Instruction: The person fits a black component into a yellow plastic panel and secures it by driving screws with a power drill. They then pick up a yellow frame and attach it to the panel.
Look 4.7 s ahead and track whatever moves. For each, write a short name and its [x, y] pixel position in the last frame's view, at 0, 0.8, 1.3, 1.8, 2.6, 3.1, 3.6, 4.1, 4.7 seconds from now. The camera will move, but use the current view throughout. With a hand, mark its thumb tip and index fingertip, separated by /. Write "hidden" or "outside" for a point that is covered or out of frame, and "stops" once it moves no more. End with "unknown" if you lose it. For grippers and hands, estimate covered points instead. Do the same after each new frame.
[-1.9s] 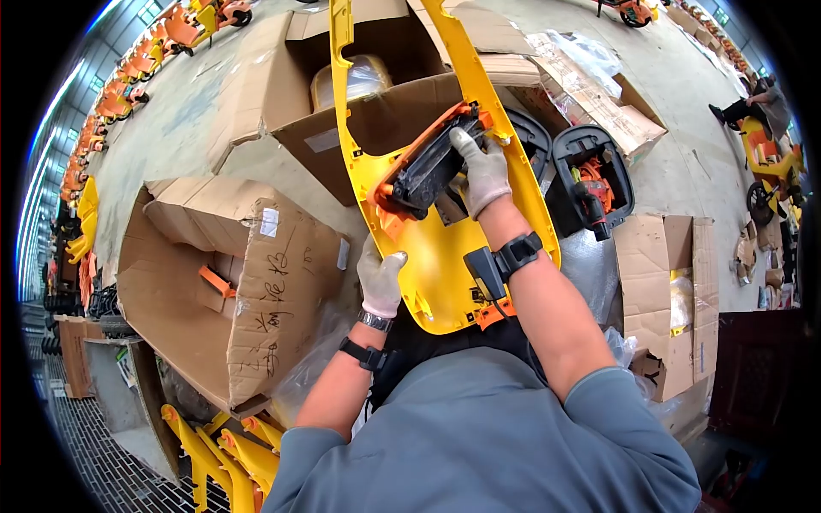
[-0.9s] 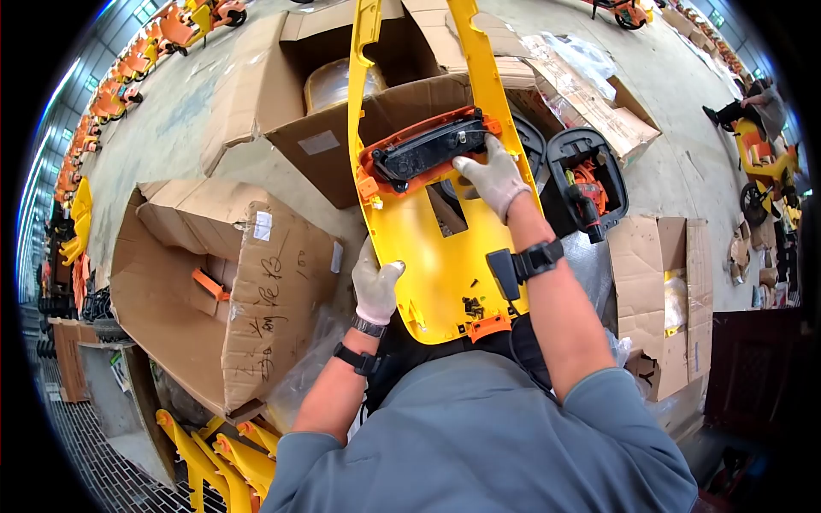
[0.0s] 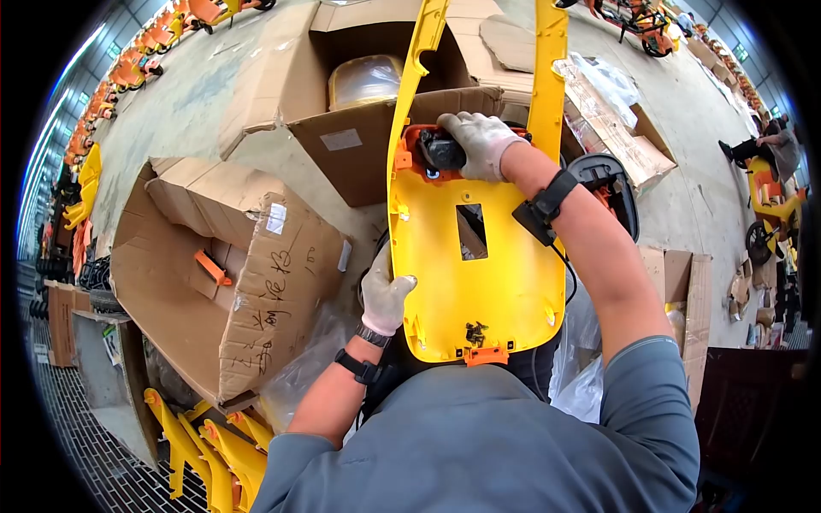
yellow plastic panel: [472, 267] [477, 275] [470, 270] [469, 267] [495, 263] [489, 266] [493, 265] stops
black component with orange frame: [452, 150] [465, 164] [463, 166] [485, 165] [506, 147] [494, 150] [492, 147] [491, 148] [502, 151]
left hand: [408, 278]/[406, 238] [409, 281]/[407, 242] [413, 278]/[413, 240] [411, 279]/[410, 242] [503, 172]/[513, 116] [488, 169]/[499, 116] [485, 165]/[497, 114] [488, 168]/[497, 115] [500, 171]/[503, 117]
right hand: [460, 168]/[444, 123] [483, 176]/[463, 136] [475, 172]/[461, 127] [546, 194]/[540, 186] [552, 181]/[545, 160] [547, 181]/[538, 159] [546, 183]/[535, 162] [547, 184]/[537, 164] [555, 189]/[553, 170]

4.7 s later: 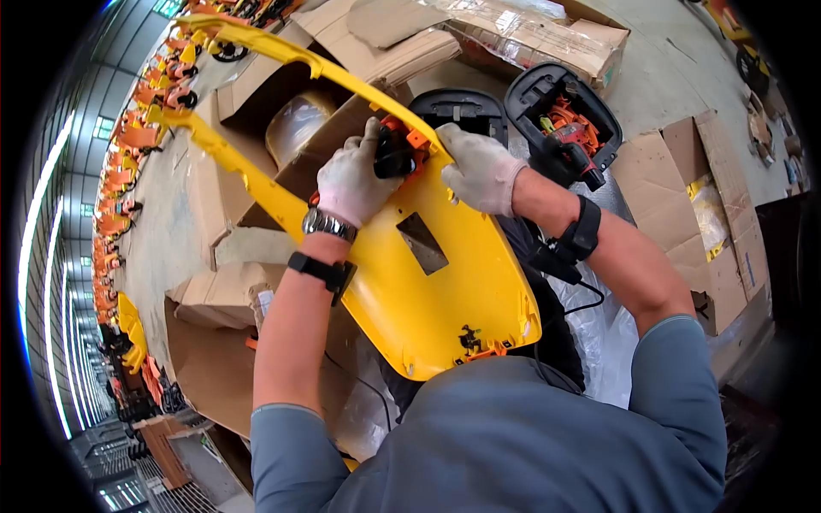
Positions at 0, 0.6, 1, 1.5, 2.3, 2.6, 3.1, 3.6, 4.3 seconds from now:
yellow plastic panel: [430, 276] [438, 273] [435, 278] [438, 279] [433, 281] [416, 288] [392, 289] [390, 291] [406, 290]
black component with orange frame: [389, 154] [386, 171] [379, 181] [378, 188] [375, 187] [370, 186] [378, 169] [376, 166] [395, 159]
left hand: [399, 174]/[370, 121] [337, 216]/[297, 181] [361, 268]/[341, 243] [356, 273]/[342, 250] [357, 275]/[334, 249] stops
right hand: [452, 163]/[444, 142] [469, 152]/[464, 136] [486, 178]/[483, 149] [481, 315]/[480, 306] [467, 313]/[460, 310] [399, 268]/[395, 260] [332, 208]/[331, 203] [337, 208]/[337, 204] [339, 209]/[339, 198]

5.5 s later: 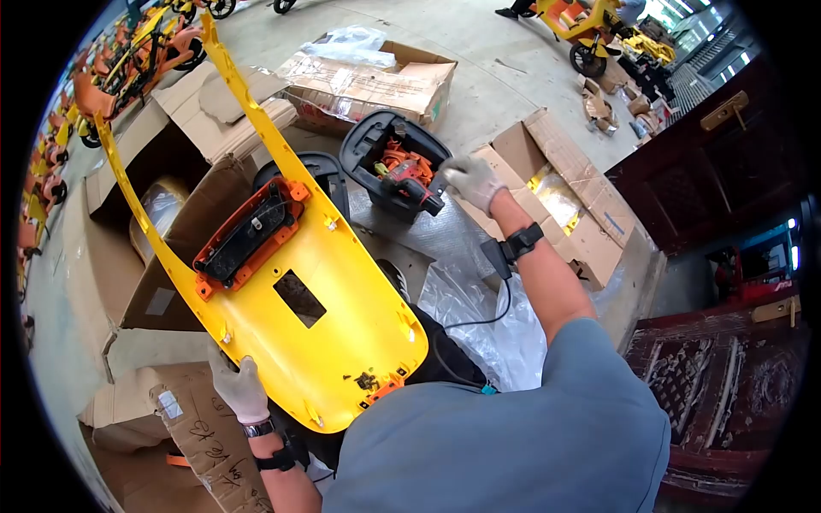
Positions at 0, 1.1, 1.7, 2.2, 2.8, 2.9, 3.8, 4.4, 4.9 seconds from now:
yellow plastic panel: [305, 331] [308, 325] [316, 326] [288, 344] [287, 348] stops
black component with orange frame: [250, 236] [244, 233] [239, 245] [218, 249] [215, 252] [216, 252] [216, 251] [205, 258] [197, 267]
red power drill: [413, 189] [437, 165] [377, 160] [250, 276] [244, 278] [245, 278] [243, 277] [228, 284] [222, 271]
left hand: [244, 361]/[218, 330] [212, 316]/[202, 293] [218, 319]/[205, 295] [211, 322]/[202, 300] [210, 321]/[201, 301] [209, 321]/[202, 302] stops
right hand: [444, 175]/[440, 175] [435, 172]/[436, 171] [394, 213]/[356, 177] [256, 326]/[235, 296] [248, 330]/[235, 305] [247, 329]/[234, 302] [249, 327]/[233, 299] [244, 319]/[203, 294] [240, 302]/[212, 288]

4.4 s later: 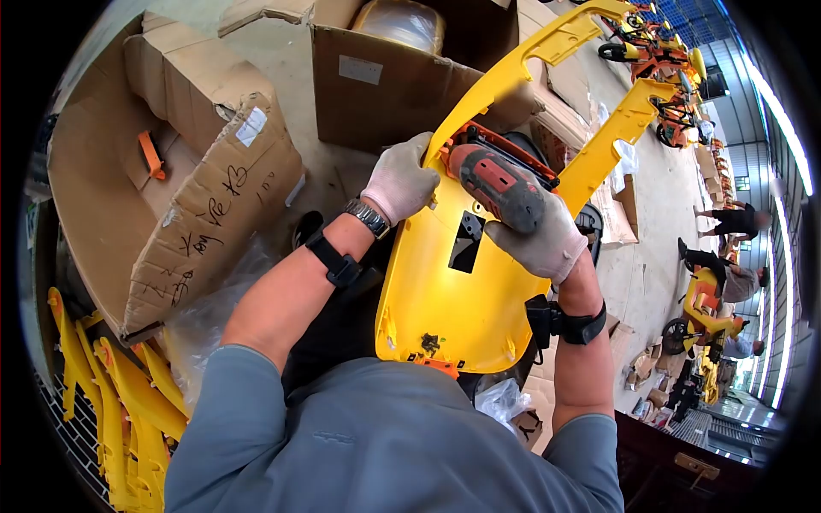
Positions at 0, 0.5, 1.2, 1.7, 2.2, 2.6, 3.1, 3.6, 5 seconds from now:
yellow plastic panel: [449, 273] [448, 277] [453, 276] [461, 276] [428, 257] [421, 244] [433, 254] [439, 256] [443, 260]
black component with orange frame: [503, 147] [488, 138] [485, 136] [507, 166] [491, 158] [485, 146] [478, 149] [481, 154] [486, 149]
red power drill: [498, 189] [499, 175] [499, 172] [591, 288] [577, 323] [608, 315] [594, 286] [578, 278] [569, 283]
left hand: [433, 169]/[439, 155] [426, 172]/[439, 153] [423, 170]/[435, 151] [426, 165]/[435, 140] [411, 162]/[414, 152] [409, 156]/[403, 155] [405, 153]/[405, 138] [412, 154]/[408, 137] [406, 156]/[402, 130]
right hand: [491, 230]/[492, 168] [502, 217]/[492, 173] [489, 215]/[483, 171] [564, 315]/[563, 271] [546, 344]/[542, 313] [588, 317]/[580, 301] [577, 288]/[579, 285] [563, 287]/[580, 277] [446, 310]/[436, 302]

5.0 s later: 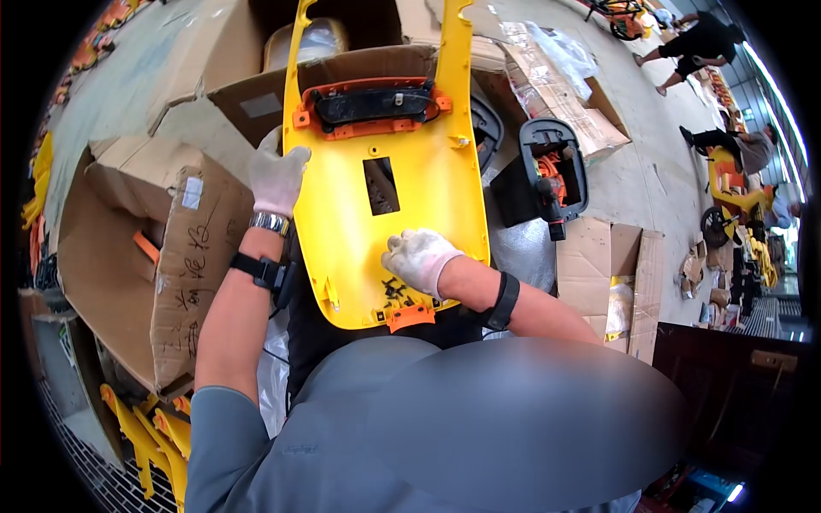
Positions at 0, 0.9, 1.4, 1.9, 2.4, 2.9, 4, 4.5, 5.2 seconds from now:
yellow plastic panel: [382, 221] [381, 221] [394, 197] [390, 187] [392, 176] [375, 197] [372, 194] [378, 197] [388, 205]
black component with orange frame: [372, 106] [371, 102] [385, 70] [386, 70] [364, 92] [355, 92] [358, 97] [349, 95] [374, 94]
left hand: [301, 148]/[297, 130] [292, 165]/[286, 144] [366, 91]/[352, 34] [405, 92]/[395, 58] [406, 77]/[410, 62] [411, 75]/[407, 61] [402, 86]/[392, 59] [407, 82]/[398, 64] [432, 85]/[418, 64]
right hand: [408, 267]/[398, 264] [468, 126]/[468, 121] [458, 114]/[458, 105] [452, 117]/[450, 110] [451, 116]/[450, 108] [490, 74]/[480, 72] [439, 61]/[434, 58] [435, 61]/[432, 50] [452, 68]/[456, 61]

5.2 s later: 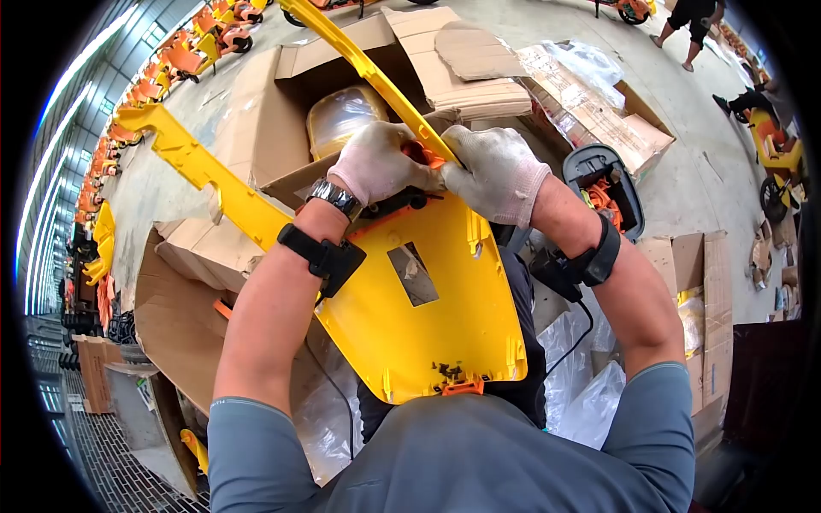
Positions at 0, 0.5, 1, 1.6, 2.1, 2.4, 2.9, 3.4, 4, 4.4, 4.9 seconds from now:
yellow plastic panel: [417, 309] [420, 312] [425, 310] [433, 307] [428, 301] [434, 303] [439, 309] [444, 309] [439, 305] stops
black component with orange frame: [389, 201] [385, 204] [402, 202] [406, 200] [406, 200] [415, 188] [379, 194] [424, 180] [416, 200] [421, 193] [411, 197]
left hand: [440, 181]/[425, 156] [429, 179]/[428, 145] [433, 173]/[424, 157] [445, 176]/[438, 164] [447, 174]/[437, 154] [408, 200]/[386, 153] [453, 204]/[450, 193] [444, 241]/[430, 237] [453, 185]/[452, 149] [461, 181]/[470, 162] [456, 184]/[455, 162]
right hand: [449, 166]/[454, 152] [462, 162]/[466, 149] [448, 164]/[451, 152] [457, 160]/[461, 161] [474, 161]/[470, 159] [476, 161]/[481, 155] [475, 165]/[483, 156] [481, 166]/[483, 157] [488, 167]/[491, 158] [508, 175]/[494, 163] [521, 204]/[505, 199]

